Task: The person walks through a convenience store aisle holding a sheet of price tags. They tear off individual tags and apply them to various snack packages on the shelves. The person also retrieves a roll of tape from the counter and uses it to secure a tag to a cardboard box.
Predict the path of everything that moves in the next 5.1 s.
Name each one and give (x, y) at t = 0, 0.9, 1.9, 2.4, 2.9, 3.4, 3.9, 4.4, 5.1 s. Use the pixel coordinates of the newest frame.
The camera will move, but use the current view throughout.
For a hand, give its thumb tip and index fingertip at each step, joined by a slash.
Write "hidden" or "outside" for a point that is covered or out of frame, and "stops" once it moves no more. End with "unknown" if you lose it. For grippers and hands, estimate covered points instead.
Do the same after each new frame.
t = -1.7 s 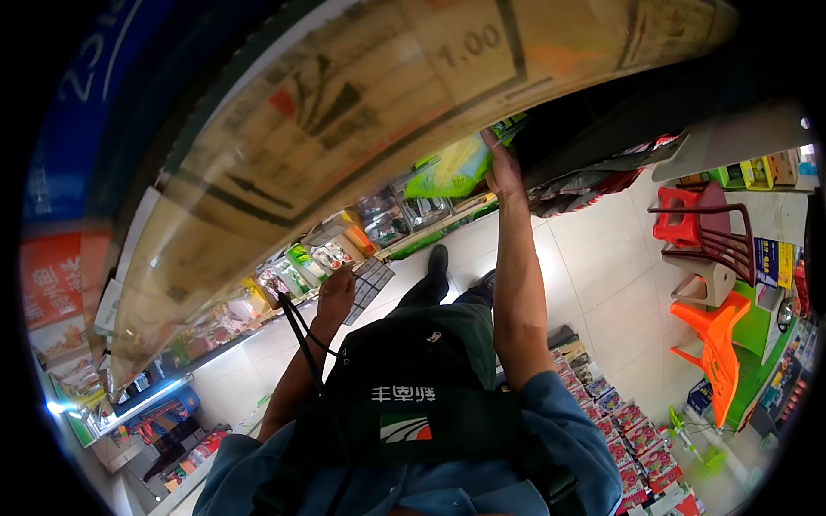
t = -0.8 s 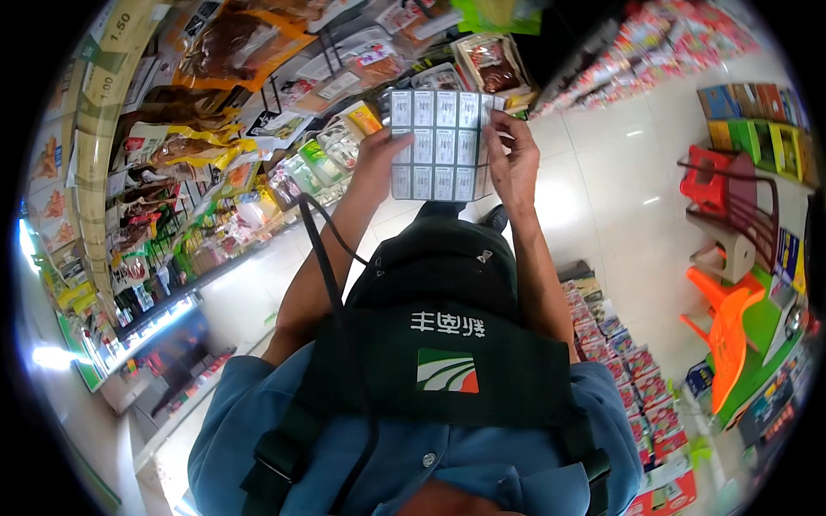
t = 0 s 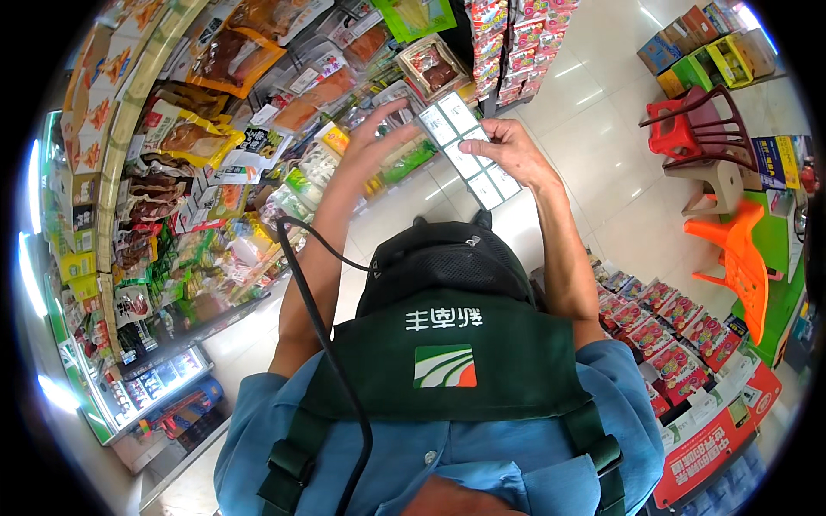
sheet of price tags: (470, 151) (410, 203) (395, 199) (384, 198) (389, 196) (383, 204) (388, 214) (384, 203) (377, 199)
left hand: (413, 127)/(407, 107) (377, 164)/(388, 153) (371, 152)/(383, 144) (371, 158)/(386, 152) (377, 160)/(386, 152) (369, 159)/(377, 158) (366, 163)/(375, 161) (364, 163)/(376, 161) (357, 160)/(368, 156)
right hand: (462, 148)/(460, 142) (397, 168)/(404, 178) (387, 153)/(386, 157) (389, 151)/(385, 150) (390, 156)/(388, 155) (382, 156)/(386, 157) (377, 158)/(380, 163) (385, 160)/(387, 167) (375, 155)/(376, 162)

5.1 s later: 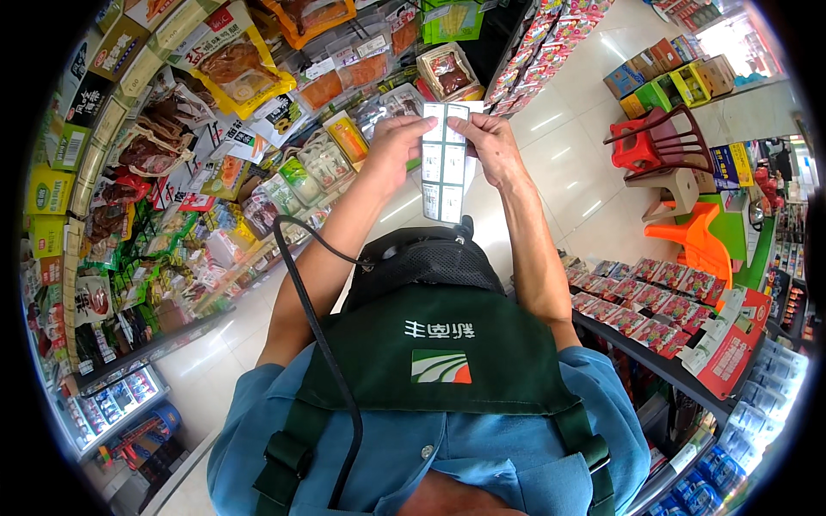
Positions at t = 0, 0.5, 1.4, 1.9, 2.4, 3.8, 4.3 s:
sheet of price tags: (444, 163) (441, 156) (444, 148) (440, 140) (446, 132) (453, 125) (446, 164)
left hand: (434, 122)/(437, 123) (429, 117)/(432, 119) (433, 126)/(437, 128) (429, 121)/(432, 122) (433, 132)/(437, 135) (436, 134)/(441, 136) (442, 148)/(446, 153)
right hand: (453, 120)/(449, 128) (451, 124)/(447, 133) (449, 129)/(448, 138) (451, 127)/(448, 138) (451, 135)/(446, 141) (437, 158)/(444, 173) (447, 144)/(450, 131)

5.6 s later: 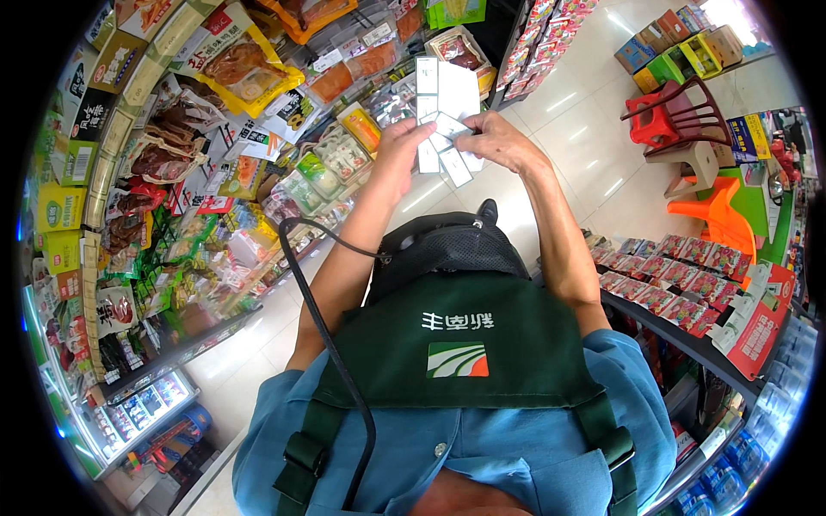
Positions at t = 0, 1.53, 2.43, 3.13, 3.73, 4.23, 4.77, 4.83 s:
sheet of price tags: (445, 110) (439, 111) (438, 110) (439, 124) (428, 175) (427, 184) (389, 209) (387, 213)
single price tag: (453, 126) (445, 123) (444, 121) (446, 133) (434, 179) (434, 194) (399, 217) (397, 221)
left hand: (433, 124)/(438, 122) (425, 126)/(432, 124) (423, 124)/(430, 122) (430, 139)/(435, 136) (420, 190)/(427, 187) (422, 206)/(424, 201) (386, 229)/(389, 222) (384, 233)/(387, 227)
right hand: (455, 143)/(456, 142) (455, 132)/(461, 140) (453, 129)/(461, 138) (453, 140)/(460, 146) (443, 184)/(449, 187) (441, 195)/(442, 198) (403, 218)/(404, 220) (400, 222)/(402, 224)

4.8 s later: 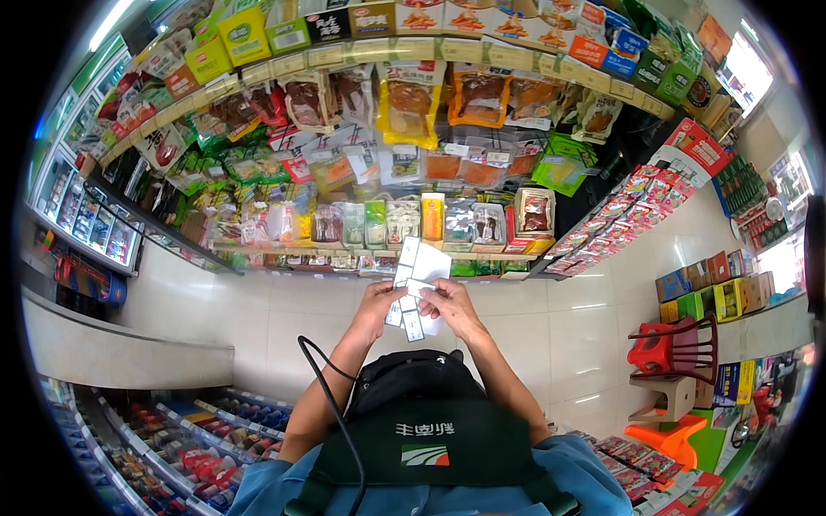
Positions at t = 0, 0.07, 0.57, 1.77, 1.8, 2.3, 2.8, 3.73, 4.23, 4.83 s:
sheet of price tags: (418, 277) (415, 279) (396, 283) (371, 283) (372, 284) (375, 277) (372, 283) (366, 287) (355, 287) (316, 284)
single price tag: (421, 288) (417, 289) (397, 293) (368, 295) (369, 296) (381, 290) (396, 283) (333, 398) (272, 515) (364, 284)
left hand: (405, 289)/(410, 287) (401, 291)/(406, 289) (382, 293)/(388, 292) (354, 295)/(359, 291) (355, 295)/(359, 291) (353, 288)/(356, 285) (355, 289)/(360, 286) (349, 294)/(356, 291) (339, 295)/(345, 293) (305, 293)/(311, 291)
right hand: (423, 290)/(422, 293) (419, 291)/(418, 295) (400, 296)/(399, 298) (370, 299)/(370, 303) (370, 299)/(370, 303) (384, 293)/(384, 294) (402, 287)/(390, 278) outside (267, 500)/(281, 485) (368, 284)/(368, 287)

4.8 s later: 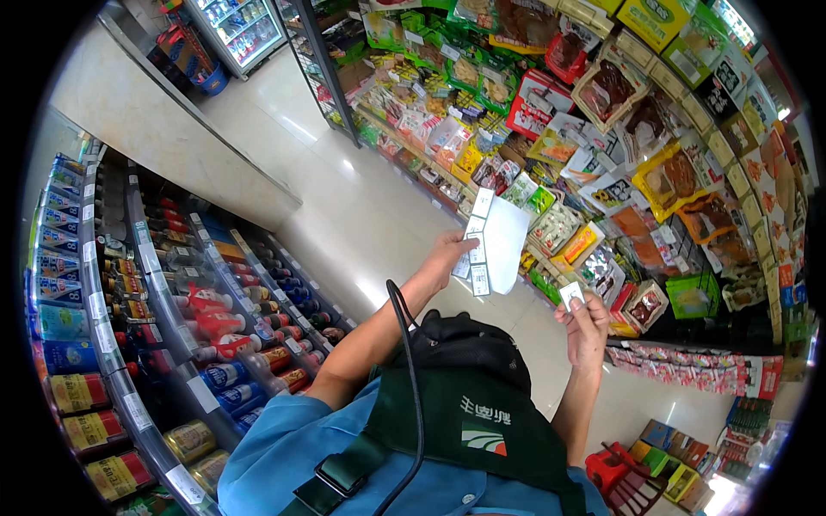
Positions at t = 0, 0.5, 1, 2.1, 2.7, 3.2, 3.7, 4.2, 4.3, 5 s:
sheet of price tags: (494, 243) (446, 200) (369, 131) (393, 120) (406, 129) (403, 127) (398, 122) (408, 76) (409, 67) (415, 55)
single price tag: (572, 297) (531, 243) (440, 159) (431, 86) (440, 86) (441, 88) (442, 87) (421, 56) (419, 50) (416, 45)
left hand: (478, 242)/(482, 243) (429, 201)/(434, 203) (358, 129)/(362, 132) (387, 116)/(393, 116) (401, 125)/(405, 123) (398, 121)/(405, 119) (395, 117)/(398, 114) (397, 66)/(402, 65) (396, 57)/(399, 56) (402, 45)/(407, 43)
right hand: (576, 300)/(572, 302) (536, 247)/(534, 247) (443, 162)/(445, 163) (432, 91)/(441, 85) (439, 91)/(448, 85) (439, 94)/(449, 88) (441, 93)/(451, 86) (425, 61)/(430, 57) (423, 54)/(429, 50) (420, 49)/(425, 45)

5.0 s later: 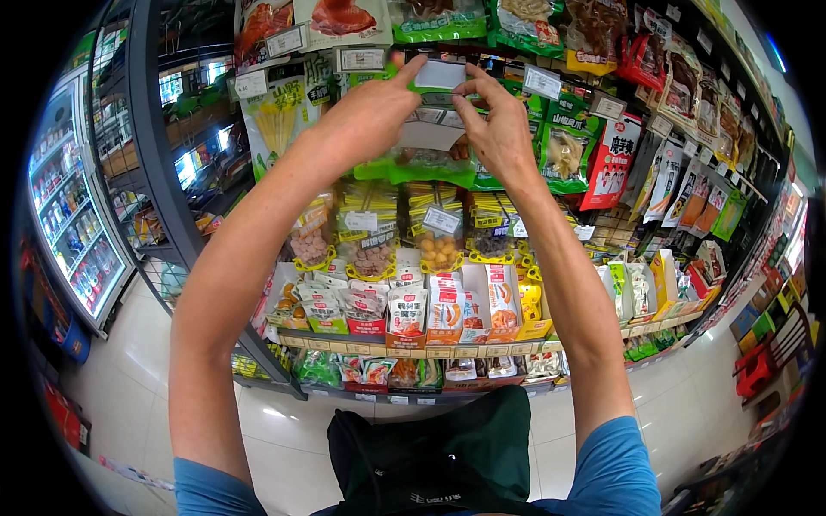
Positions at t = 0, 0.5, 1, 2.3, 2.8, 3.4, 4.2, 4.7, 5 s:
sheet of price tags: (430, 130) (430, 131) (427, 133) (424, 136) (427, 138) (427, 143) (400, 222) (409, 257) (412, 245)
single price tag: (439, 99) (438, 95) (435, 93) (435, 53) (436, 62) (443, 71) stops
green packet of brown chicken feet: (432, 148) (432, 148) (432, 148) (432, 148) (432, 148) (432, 148) (430, 133) (444, 136) (447, 142)
left hand: (393, 113)/(399, 109) (396, 115)/(399, 109) (397, 120)/(400, 112) (399, 111)/(403, 102) (401, 113)/(405, 104) (402, 119)/(404, 109) (369, 199)/(368, 197) (373, 244)/(380, 236) (373, 249)/(383, 233)
right hand: (459, 99)/(461, 92) (460, 97)/(461, 90) (456, 96)/(459, 89) (460, 51)/(457, 42) (459, 53)/(451, 45) (470, 69)/(463, 58) (459, 131)/(480, 121) (485, 114)/(480, 117) (490, 121)/(485, 122)

